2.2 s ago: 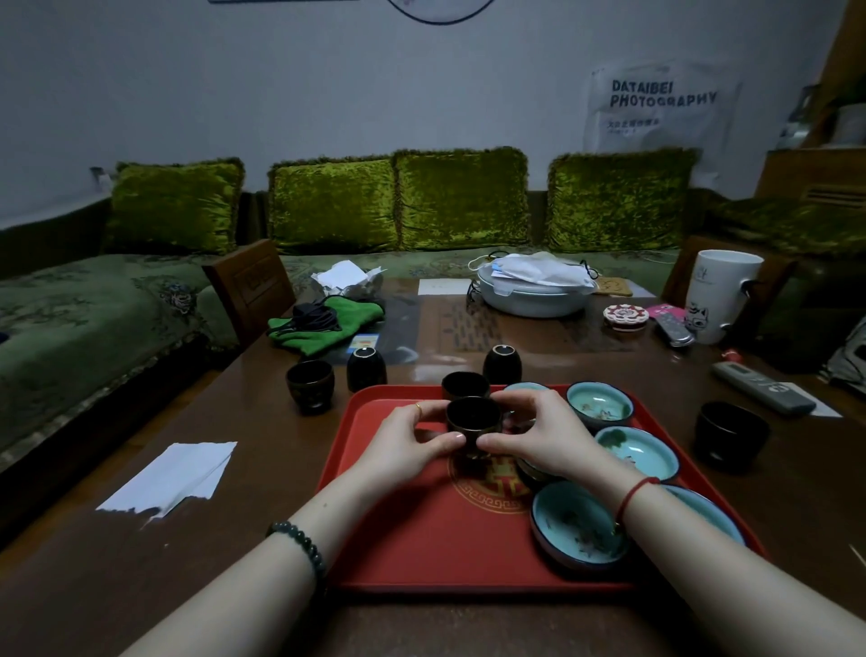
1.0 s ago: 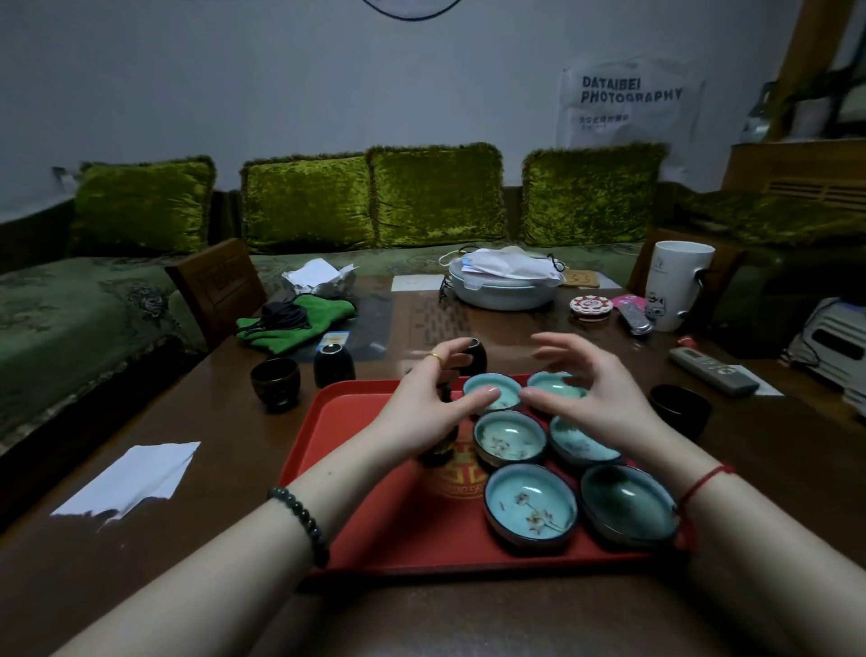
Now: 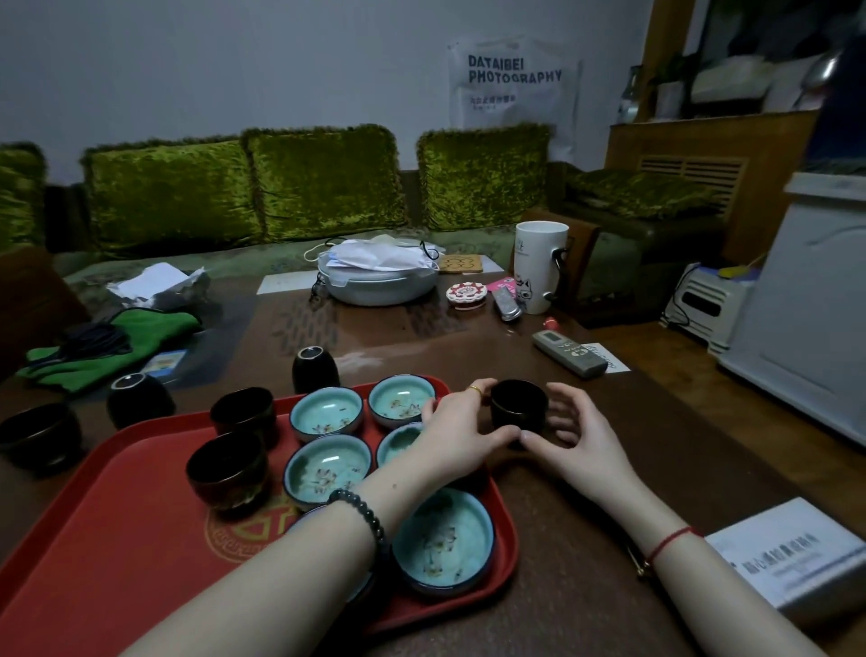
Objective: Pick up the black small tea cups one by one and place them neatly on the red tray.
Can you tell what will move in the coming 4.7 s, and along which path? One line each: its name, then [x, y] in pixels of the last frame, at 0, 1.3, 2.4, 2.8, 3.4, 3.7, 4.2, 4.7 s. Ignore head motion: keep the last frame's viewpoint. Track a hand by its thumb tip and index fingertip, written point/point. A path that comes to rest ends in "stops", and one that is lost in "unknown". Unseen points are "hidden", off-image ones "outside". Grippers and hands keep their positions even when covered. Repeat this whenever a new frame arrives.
small black tea cup: [518, 409] [294, 398] [223, 535] [234, 528] [252, 540] stops
left hand: [519, 421]/[496, 373] [263, 434]/[256, 377] [179, 584]/[173, 522] [184, 580]/[181, 517] [97, 515]/[94, 449] outside outside [16, 452]/[19, 418]
right hand: [517, 437]/[540, 383] [284, 447]/[301, 372] [186, 590]/[212, 502] [196, 585]/[218, 500] [126, 513]/[142, 422] [19, 460]/[50, 375] outside/[31, 382] [32, 451]/[62, 395]

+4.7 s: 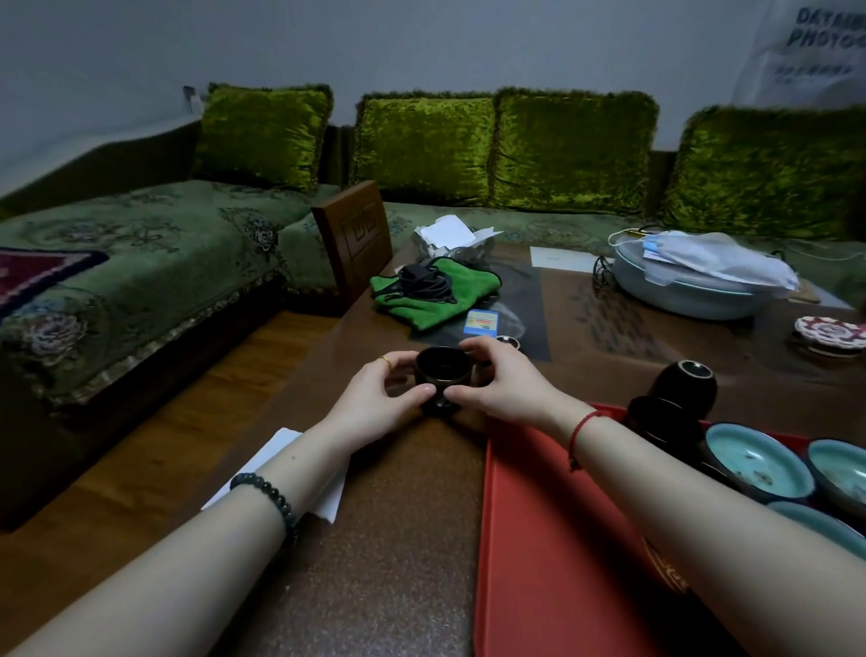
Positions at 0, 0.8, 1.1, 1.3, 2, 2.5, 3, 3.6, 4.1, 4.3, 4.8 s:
small black tea cup: [442, 375] [542, 341] [576, 353] [575, 374] [565, 412] stops
small black tea cup: [507, 345] [507, 345] [507, 345] [507, 345] [507, 345] [507, 345] [507, 345] [500, 363] [517, 325] [541, 311] [594, 375]
left hand: [432, 389]/[426, 354] [530, 355]/[516, 313] [563, 369]/[557, 329] [561, 389]/[557, 354] [553, 429]/[542, 388] [532, 381]/[518, 341] [504, 350]/[492, 314] [501, 380]/[493, 342] [514, 344]/[514, 297] [534, 333]/[533, 278] [584, 414]/[571, 351]
right hand: [442, 391]/[454, 341] [544, 364]/[551, 305] [583, 379]/[584, 321] [581, 401]/[580, 352] [574, 436]/[572, 388] [585, 391]/[582, 334] [536, 349]/[536, 305] [514, 388]/[502, 345] [530, 351]/[519, 303] [556, 342]/[546, 290] [621, 399]/[614, 315]

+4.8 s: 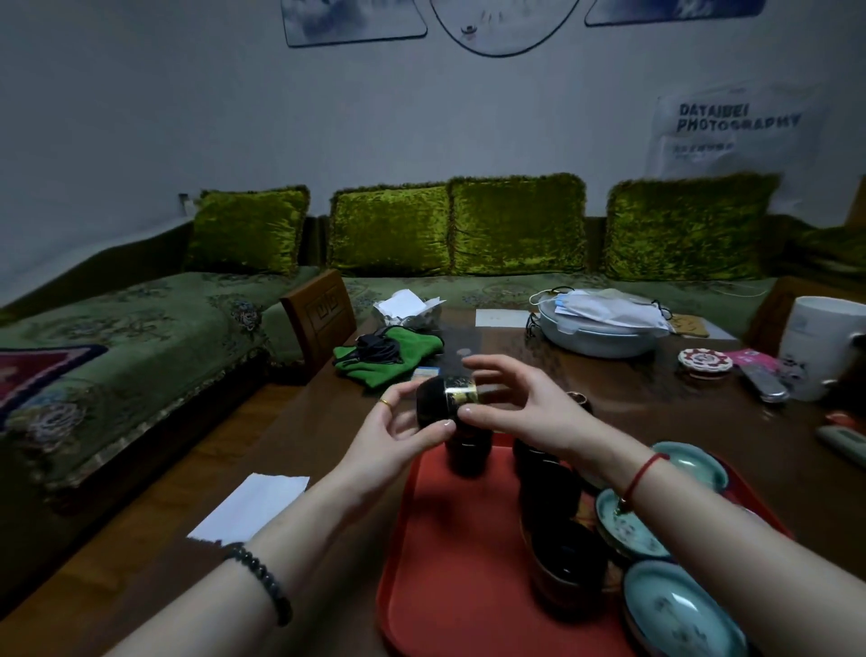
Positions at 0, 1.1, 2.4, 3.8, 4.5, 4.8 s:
small black tea cup: [447, 401] [470, 437] [472, 487] stops
small black tea cup: [578, 404] [578, 404] [578, 404] [571, 413] [569, 359] [556, 374]
left hand: [447, 429]/[437, 388] [461, 452]/[455, 410] [459, 477]/[449, 428] [572, 428]/[564, 402] [575, 379]/[564, 348] [559, 399]/[551, 356]
right hand: [459, 414]/[457, 362] [471, 462]/[478, 402] [490, 469]/[489, 417] [576, 434]/[571, 399] [584, 380]/[576, 338] [577, 392]/[557, 344]

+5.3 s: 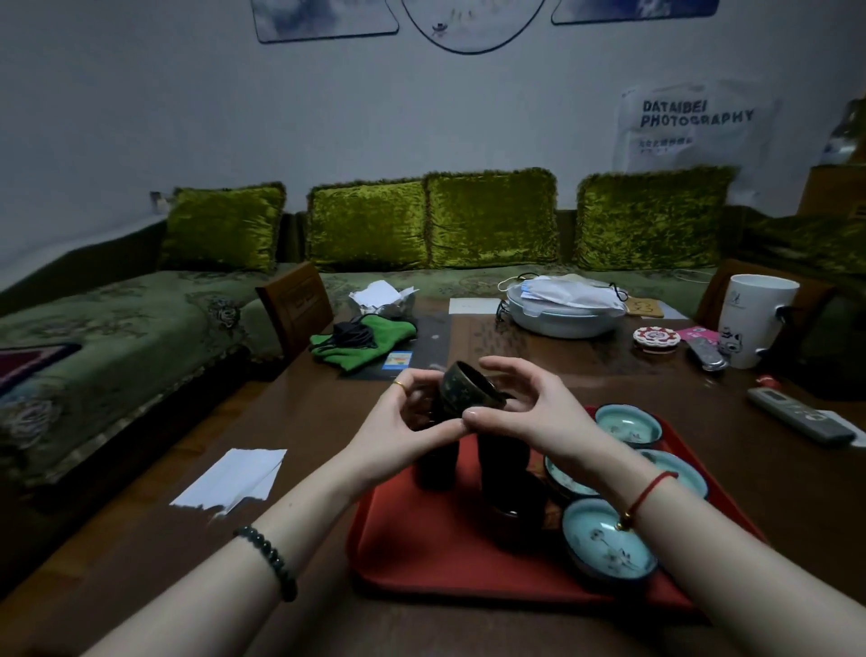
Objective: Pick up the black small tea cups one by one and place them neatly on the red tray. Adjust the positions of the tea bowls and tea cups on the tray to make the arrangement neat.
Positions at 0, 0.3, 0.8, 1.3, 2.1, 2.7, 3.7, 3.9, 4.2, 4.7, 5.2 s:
small black tea cup: [468, 393] [437, 425] [426, 493] [428, 502] stops
left hand: [463, 425]/[453, 385] [426, 442]/[427, 399] [424, 523]/[420, 460] [428, 535]/[421, 471] [455, 439]/[446, 399] [560, 441]/[551, 395] [579, 433]/[562, 387] [592, 470]/[573, 413] [579, 489]/[572, 429] stops
right hand: [465, 419]/[473, 364] [425, 457]/[445, 384] [418, 526]/[424, 433] [424, 535]/[423, 446] [625, 465]/[631, 411] [635, 443]/[639, 400] [643, 439]/[652, 396] [669, 469]/[673, 418] [681, 496]/[682, 442] [674, 491]/[675, 439] [653, 494]/[654, 429]

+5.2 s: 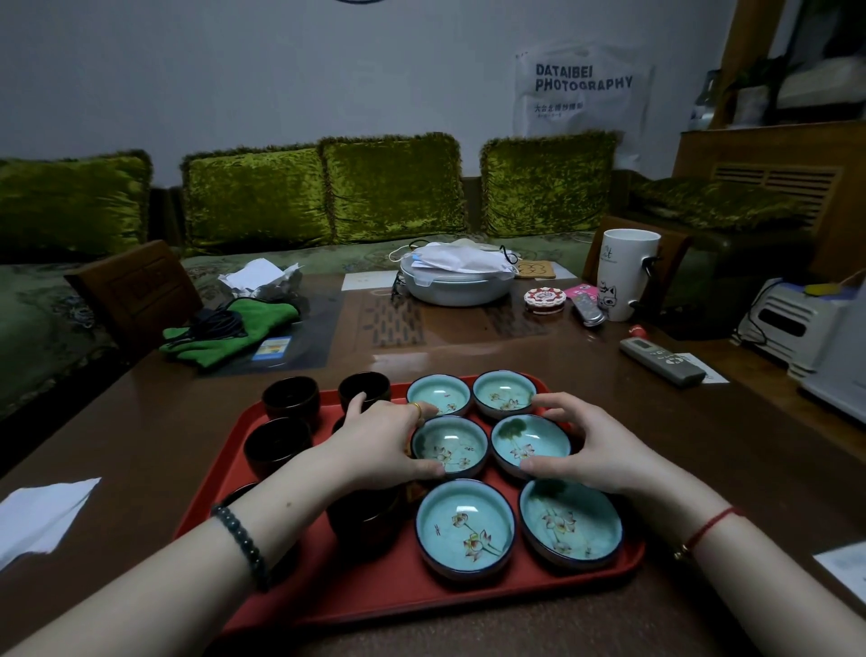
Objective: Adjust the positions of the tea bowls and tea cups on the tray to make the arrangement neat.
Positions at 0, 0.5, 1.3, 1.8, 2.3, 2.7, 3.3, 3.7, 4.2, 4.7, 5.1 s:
small black tea cup: [364, 389] [364, 389] [364, 389] [364, 389] [364, 389] [364, 389] [364, 389] [356, 391] [351, 395] [344, 392] [344, 392]
turquoise floral tea bowl: [570, 522] [570, 522] [569, 521] [566, 518] [563, 516] [555, 509] stops
left hand: [447, 465]/[438, 401] [448, 464]/[438, 402] [482, 584]/[432, 500] [480, 569]/[426, 500] [484, 564]/[431, 471] [298, 462]/[298, 389] [265, 413]/[263, 370] [283, 417]/[285, 375] [284, 419]/[290, 379] [260, 419]/[265, 376] [272, 463]/[268, 405]
right hand: [517, 465]/[522, 394] [508, 462]/[522, 388] [563, 586]/[578, 460] [559, 581]/[580, 455] [554, 577]/[570, 456] [451, 457]/[463, 365] [369, 403]/[359, 357] [359, 407]/[347, 360] [352, 409]/[338, 362] [365, 397]/[364, 354] [373, 456]/[359, 392]

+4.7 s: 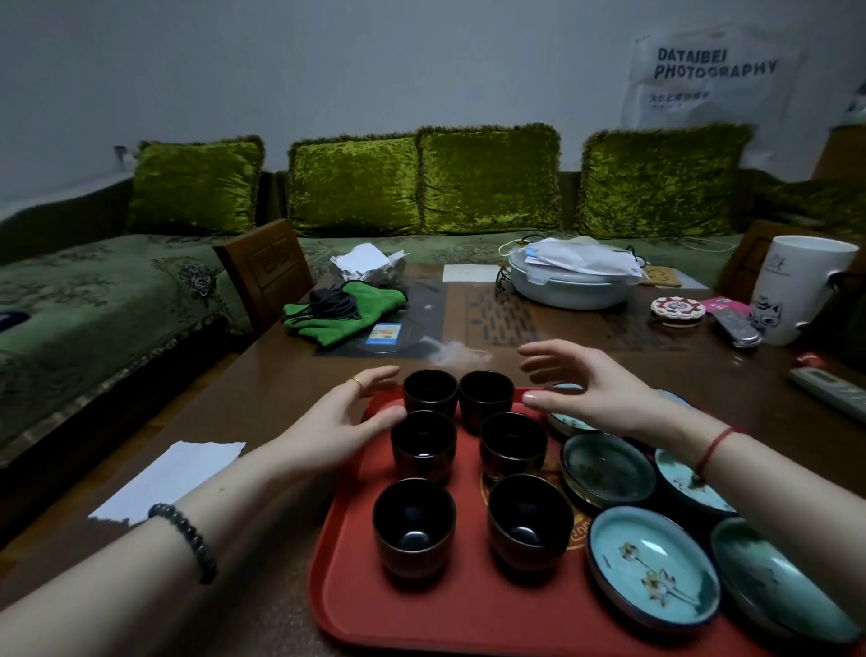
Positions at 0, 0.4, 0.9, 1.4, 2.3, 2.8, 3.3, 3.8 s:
small black tea cup: [513, 444] [512, 443] [492, 437] [492, 437] [494, 430] stops
small black tea cup: [529, 522] [529, 522] [529, 522] [529, 522] [517, 518] [501, 492] stops
small black tea cup: [414, 526] [414, 526] [414, 526] [414, 526] [421, 517] [424, 495] stops
left hand: [403, 409]/[406, 364] [418, 457]/[411, 395] [424, 452]/[417, 397] [419, 449]/[407, 392] [437, 548]/[411, 460] [441, 516]/[407, 436] [460, 525]/[416, 415] [661, 639]/[616, 501]
right hand: [521, 401]/[514, 354] [528, 468]/[517, 396] [499, 459]/[493, 383] [500, 458]/[500, 378] [504, 558]/[517, 442] [487, 526]/[502, 418] [508, 538]/[522, 423] outside/[775, 511]

